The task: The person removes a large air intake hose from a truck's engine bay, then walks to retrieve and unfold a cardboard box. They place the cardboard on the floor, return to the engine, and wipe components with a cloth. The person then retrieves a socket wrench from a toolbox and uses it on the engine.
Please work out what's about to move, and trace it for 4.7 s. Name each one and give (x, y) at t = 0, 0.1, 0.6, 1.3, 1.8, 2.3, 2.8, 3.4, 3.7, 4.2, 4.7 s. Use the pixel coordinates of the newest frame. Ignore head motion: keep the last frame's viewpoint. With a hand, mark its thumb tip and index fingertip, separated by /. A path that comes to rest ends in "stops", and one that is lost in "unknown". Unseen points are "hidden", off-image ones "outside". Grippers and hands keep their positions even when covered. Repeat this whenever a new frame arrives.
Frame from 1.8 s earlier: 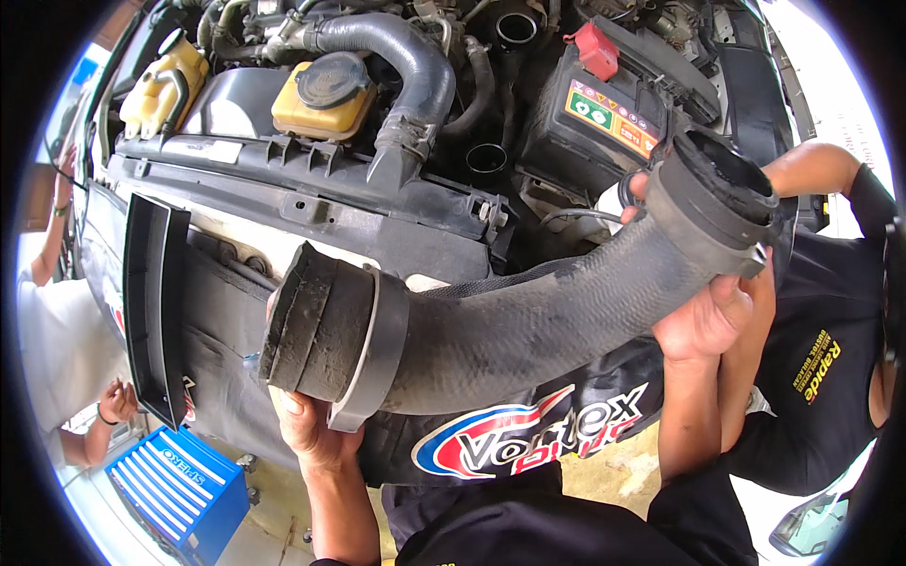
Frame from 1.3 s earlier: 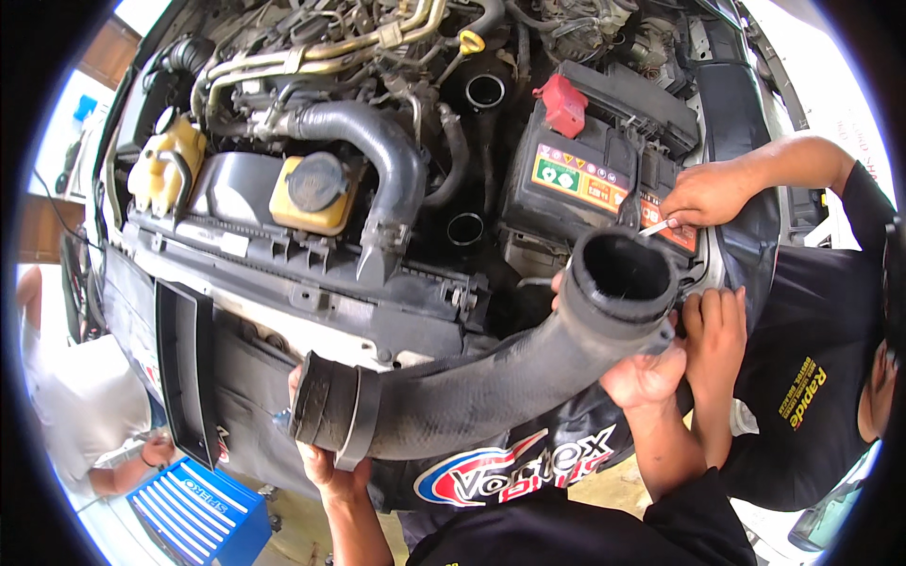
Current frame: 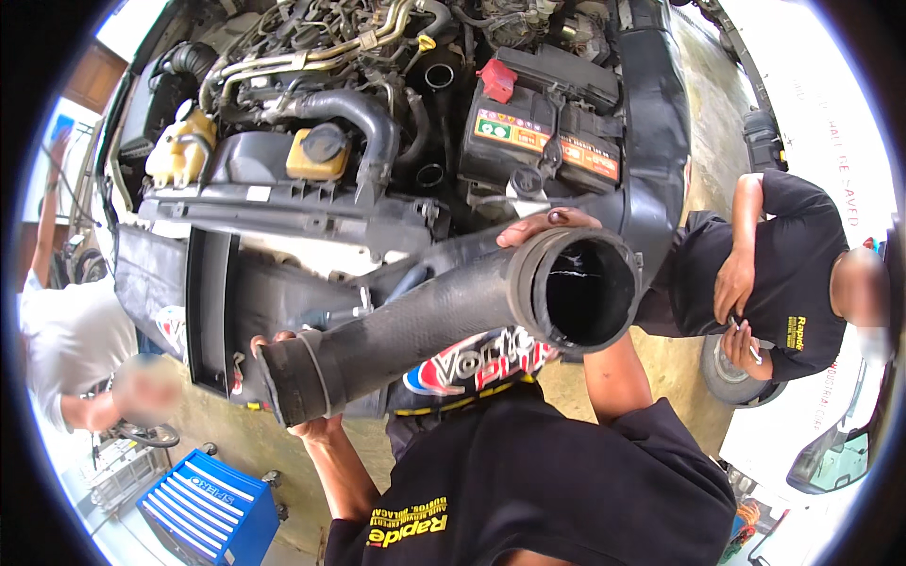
black rubber air intake hose: (439, 314) (419, 399) outside outside outside outside (311, 551) (330, 531) (335, 523) stops
left hand: (298, 427)/(256, 334) (287, 459)/(241, 370) (351, 563)/(297, 525) outside outside outside outside outside/(349, 560) outside/(349, 563) outside (368, 552)/(363, 543)
right hand: (632, 315)/(531, 203) (628, 399)/(529, 271) (466, 555)/(394, 554) outside outside (301, 557)/(290, 547) (300, 528)/(292, 517) (324, 513)/(320, 504) (332, 507)/(331, 498) (349, 533)/(347, 527) outside/(519, 561)

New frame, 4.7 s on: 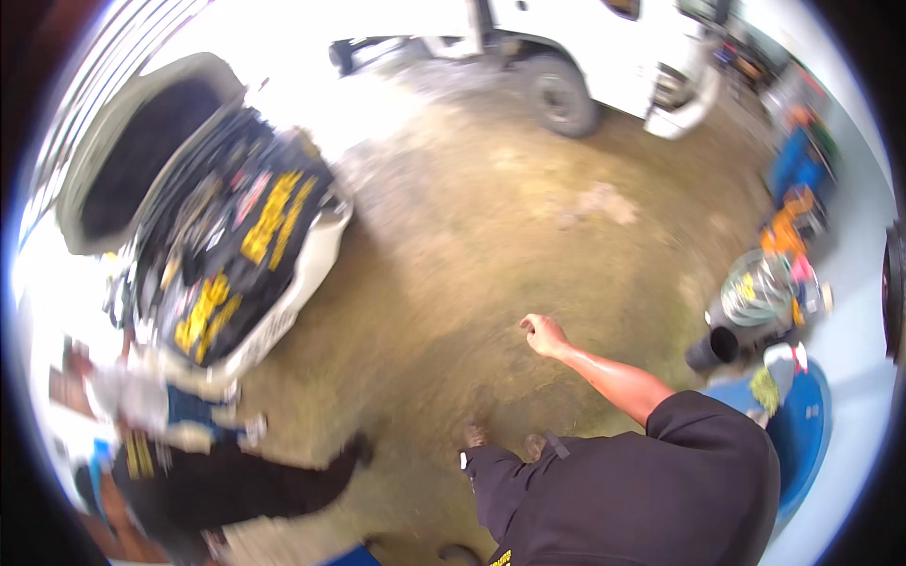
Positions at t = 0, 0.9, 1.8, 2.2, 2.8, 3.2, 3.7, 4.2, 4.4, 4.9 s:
left hand: (438, 511)/(439, 513) (636, 161)/(635, 163) (722, 112)/(717, 115) (737, 91)/(739, 90) (719, 81)/(716, 83) (704, 66)/(702, 67) (707, 82)/(708, 86) (662, 45)/(660, 47) (653, 41)/(651, 43) (651, 42)/(652, 45)
right hand: (528, 334)/(523, 324) (741, 270)/(740, 275) (773, 137)/(773, 140) (776, 118)/(776, 121) (769, 150)/(769, 152) (761, 134)/(762, 136) (724, 68)/(724, 69) (718, 74)/(720, 76) (701, 64)/(702, 66) (630, 22)/(630, 23)

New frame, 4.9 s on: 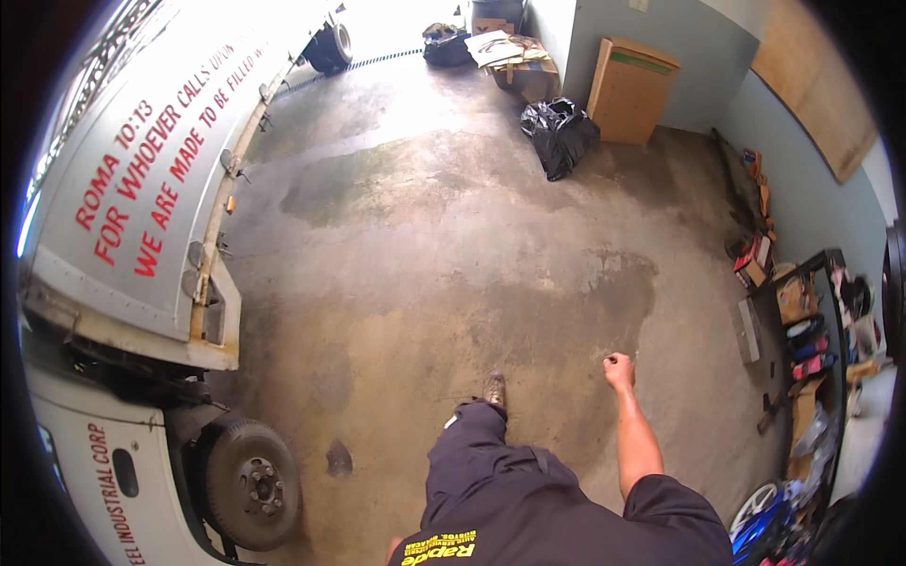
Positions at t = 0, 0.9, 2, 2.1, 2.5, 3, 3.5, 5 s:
brown Platinum cardboard box: hidden (534, 68) (534, 68) (535, 68) (537, 69) (538, 34) (524, 42) (520, 169)
stack of flattened cardboard with strap: (505, 51) (505, 51) (505, 51) (499, 59) (501, 62) (504, 58) (505, 72) hidden
left hand: (408, 537)/(411, 539) (425, 219)/(425, 227) (462, 64)/(456, 79) (467, 65)/(464, 80) (470, 62)/(471, 71) (475, 62)/(479, 68) (484, 85)/(475, 89) (552, 210)/(552, 228)
right hand: (608, 357)/(610, 355) (575, 143)/(575, 146) (528, 86)/(533, 91) (524, 83)/(530, 90) (523, 84)/(529, 90) (532, 50)/(536, 56) (508, 31)/(512, 36) (474, 206)/(472, 214)

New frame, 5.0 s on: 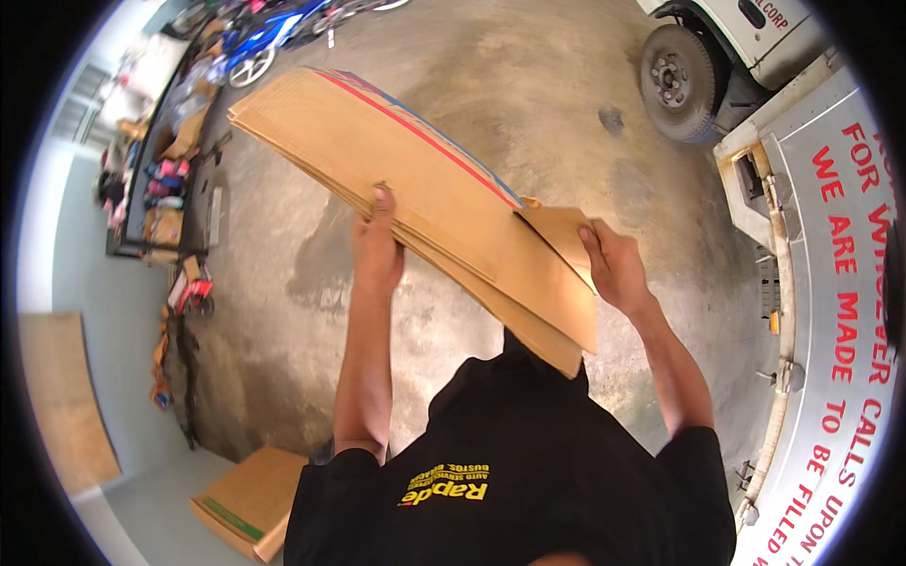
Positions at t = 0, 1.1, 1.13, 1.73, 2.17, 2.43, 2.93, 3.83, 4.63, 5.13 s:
brown Platinum cardboard box: (474, 255) outside outside outside outside outside outside outside (764, 12) (785, 31)
brown Platinum cardboard box: (354, 141) outside outside outside outside outside outside outside (772, 14) (789, 34)
left hand: (381, 192)/(389, 177) outside outside outside outside outside outside outside (764, 10)/(770, 13) (784, 32)/(786, 32)
right hand: (573, 243)/(573, 231) outside outside outside outside outside outside outside (779, 29)/(784, 30) (789, 36)/(788, 35)

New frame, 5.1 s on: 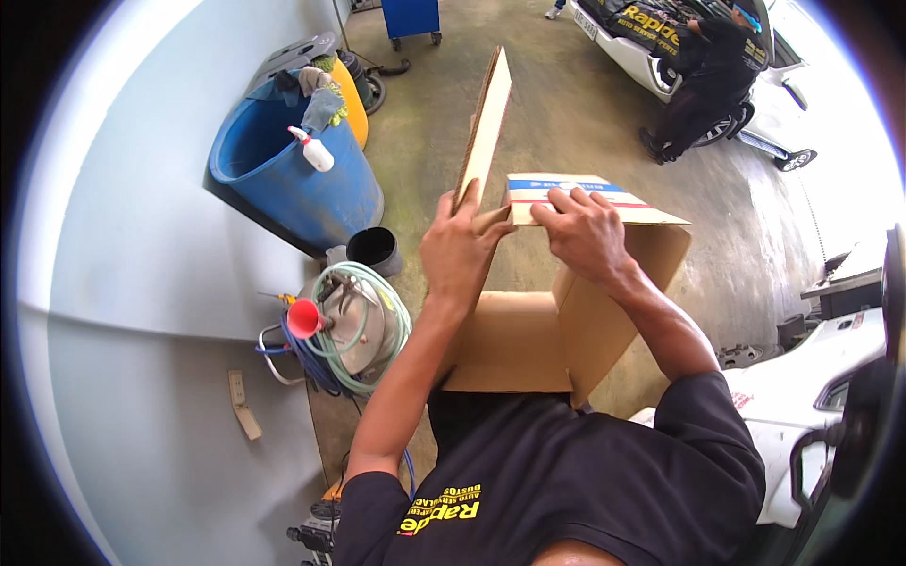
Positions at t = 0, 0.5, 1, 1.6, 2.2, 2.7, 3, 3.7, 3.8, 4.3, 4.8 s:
black rubber air intake hose: (396, 69) (396, 69) (396, 69) (396, 69) (396, 69) (396, 69) (396, 69) (399, 57) (406, 54) (433, 54) (420, 65)
brown Platinum cardboard box: (566, 290) (544, 168) (516, 105) (496, 65) (466, 43) (439, 88) (439, 109) (452, 132) (453, 137) (447, 154) (445, 163)
brown Platinum cardboard box: (481, 149) (487, 36) outside outside (360, 10) (380, 65) (455, 82) (491, 96) (497, 99) (497, 116) (498, 130)
left hand: (494, 220)/(474, 180) (483, 65)/(483, 64) (475, 10)/(475, 10) outside (373, 13)/(369, 15) (407, 56)/(406, 59) (438, 83)/(437, 87) (455, 95)/(460, 100) (460, 98)/(466, 103) (456, 122)/(461, 133) (449, 138)/(453, 150)
right hand: (554, 218)/(545, 216) (506, 92)/(517, 83) (498, 23)/(498, 8) outside outside (463, 10)/(466, 12) (446, 29)/(452, 29) (398, 62)/(392, 57) (410, 56)/(404, 51) (438, 55)/(435, 50) (434, 67)/(435, 60)

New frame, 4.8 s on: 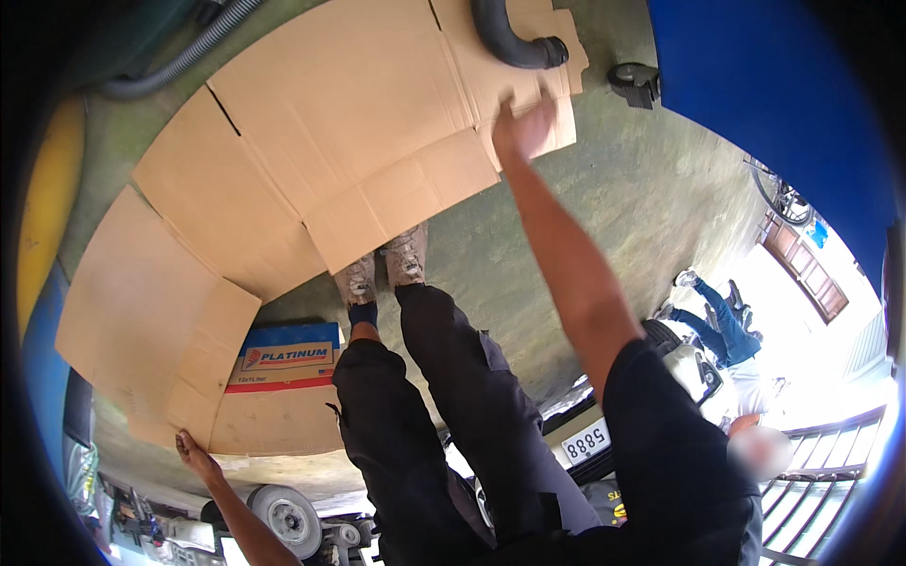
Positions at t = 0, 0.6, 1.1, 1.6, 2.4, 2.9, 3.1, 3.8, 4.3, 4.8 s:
black rubber air intake hose: (507, 45) (507, 45) outside outside stops
brown Platinum cardboard box: (283, 177) (284, 141) (297, 136) stops
brown Platinum cardboard box: (283, 396) (266, 380) (244, 459) (229, 542) hidden hidden hidden hidden hidden hidden
left hand: (178, 433)/(178, 428) (154, 408)/(157, 404) (203, 532)/(199, 525) outside unknown
right hand: (498, 100)/(537, 95) (539, 103)/(536, 108) outside (371, 165)/(376, 117) unknown

